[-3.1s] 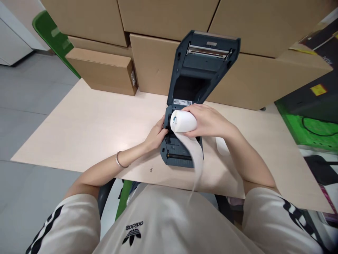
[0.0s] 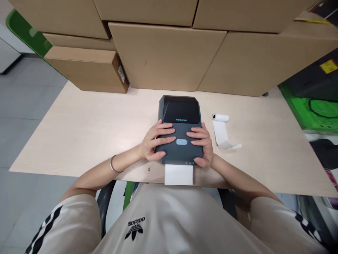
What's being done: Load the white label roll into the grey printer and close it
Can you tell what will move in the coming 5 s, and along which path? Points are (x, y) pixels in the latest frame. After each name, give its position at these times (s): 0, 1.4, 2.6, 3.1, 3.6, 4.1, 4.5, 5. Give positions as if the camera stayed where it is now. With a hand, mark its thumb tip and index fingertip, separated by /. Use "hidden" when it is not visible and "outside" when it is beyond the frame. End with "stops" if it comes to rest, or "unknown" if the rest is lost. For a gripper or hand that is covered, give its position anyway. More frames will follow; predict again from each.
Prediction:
large white label roll: (177, 121) (177, 121) (177, 121) (175, 120) (225, 103) (205, 116) stops
small white paper roll: (221, 117) (221, 117) (221, 117) (221, 117) (221, 118) (221, 119) (221, 120) (193, 117)
grey printer's hinged lid: (180, 130) (180, 129) (190, 56) stops
left hand: (162, 155)/(176, 139) (167, 165)/(181, 146) (164, 128)/(161, 107) (161, 129)/(161, 107) (161, 128)/(161, 107) stops
right hand: (192, 159)/(190, 144) (184, 168)/(184, 143) (223, 13)/(212, 10) (174, 130)/(170, 117) (215, 120)/(210, 94) (202, 119)/(199, 102) (222, 125)/(218, 117) (194, 126)/(185, 118)

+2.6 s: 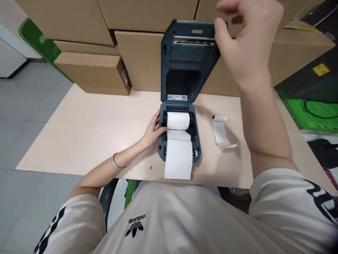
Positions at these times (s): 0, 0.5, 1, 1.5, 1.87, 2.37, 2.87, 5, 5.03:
large white label roll: (178, 121) (176, 120) (220, 101) (204, 115) stops
small white paper roll: (220, 119) (220, 119) (220, 119) (220, 120) (220, 121) (193, 116) hidden hidden hidden
grey printer's hinged lid: (190, 61) (192, 61) (192, 61) (192, 61) (192, 61) (192, 61) (192, 61) (181, 129) (180, 130)
left hand: (166, 128)/(162, 108) (163, 129)/(162, 108) (163, 128)/(162, 108) (163, 127)/(163, 107) (165, 126)/(163, 107) (165, 126)/(162, 107) (163, 129)/(163, 107) (150, 115)/(160, 108) (150, 114)/(160, 108)
right hand: (218, 25)/(208, 21) (175, 130)/(171, 117) (214, 119)/(208, 95) (201, 120)/(199, 103) (221, 125)/(218, 118) (194, 125)/(186, 118) unknown

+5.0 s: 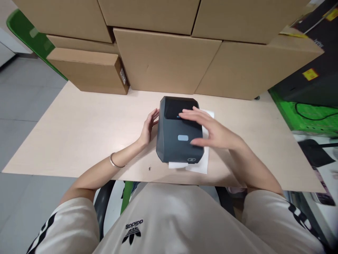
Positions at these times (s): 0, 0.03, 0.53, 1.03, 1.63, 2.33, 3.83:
large white label roll: (208, 115) (208, 115) (208, 115) (208, 115) (208, 115) (208, 115) (187, 118)
small white paper roll: hidden hidden hidden (176, 124) (176, 124) (215, 116) hidden
grey printer's hinged lid: (181, 130) (180, 130) (179, 129) (192, 100) (192, 62) stops
left hand: (149, 115)/(159, 108) (149, 115)/(159, 108) (151, 115)/(159, 109) (162, 121)/(162, 107) (168, 129)/(163, 106) (163, 127)/(163, 107) (161, 126)/(161, 107)
right hand: (190, 141)/(180, 120) (186, 147)/(176, 123) (183, 161)/(174, 129) (214, 119)/(204, 104) (183, 73)/(181, 68) (207, 123)/(207, 115) (187, 133)/(181, 114)

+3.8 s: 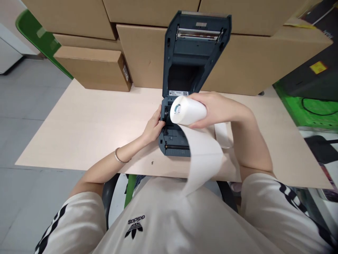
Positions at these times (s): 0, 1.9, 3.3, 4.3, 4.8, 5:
large white label roll: (189, 111) (180, 117) hidden (177, 116) (201, 96) (217, 101)
grey printer's hinged lid: (193, 55) (196, 61) (190, 108) (194, 54) stops
left hand: (163, 121)/(163, 103) (153, 109)/(165, 103) (161, 113)/(166, 105) (164, 124)/(164, 104) stops
right hand: (189, 127)/(183, 108) (238, 36)/(194, 50) (200, 130)/(195, 123) (173, 126)/(173, 112) (192, 112)/(192, 85) (209, 112)/(207, 96)

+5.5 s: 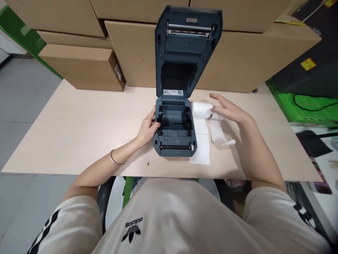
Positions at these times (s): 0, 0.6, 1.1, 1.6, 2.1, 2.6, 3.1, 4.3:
small white paper roll: (217, 116) (217, 111) (168, 113) (173, 118) stops
grey printer's hinged lid: (186, 53) (186, 53) (186, 53) (186, 53) (186, 53) (186, 53) (186, 53) (190, 67)
left hand: (159, 123)/(160, 104) (160, 123)/(160, 104) (159, 123)/(161, 107) (160, 124)/(160, 103) (163, 125)/(161, 103) (163, 124)/(160, 104) (165, 123)/(160, 104) (146, 109)/(157, 103)
right hand: (206, 111)/(206, 95) (218, 118)/(210, 117) (170, 109)/(167, 110) (177, 141)/(176, 142) (184, 153)/(181, 156) (179, 156)/(174, 148) (173, 155)/(166, 143) (236, 45)/(180, 65)

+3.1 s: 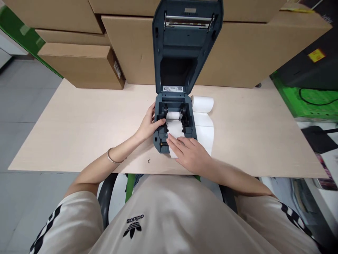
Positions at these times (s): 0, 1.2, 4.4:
grey printer's hinged lid: (185, 45) (189, 61) (185, 48)
left hand: (164, 121)/(159, 101) (145, 106)/(157, 100) (159, 120)/(160, 100)
right hand: (173, 152)/(166, 140) (236, 35)/(178, 59) (165, 113)/(168, 113)

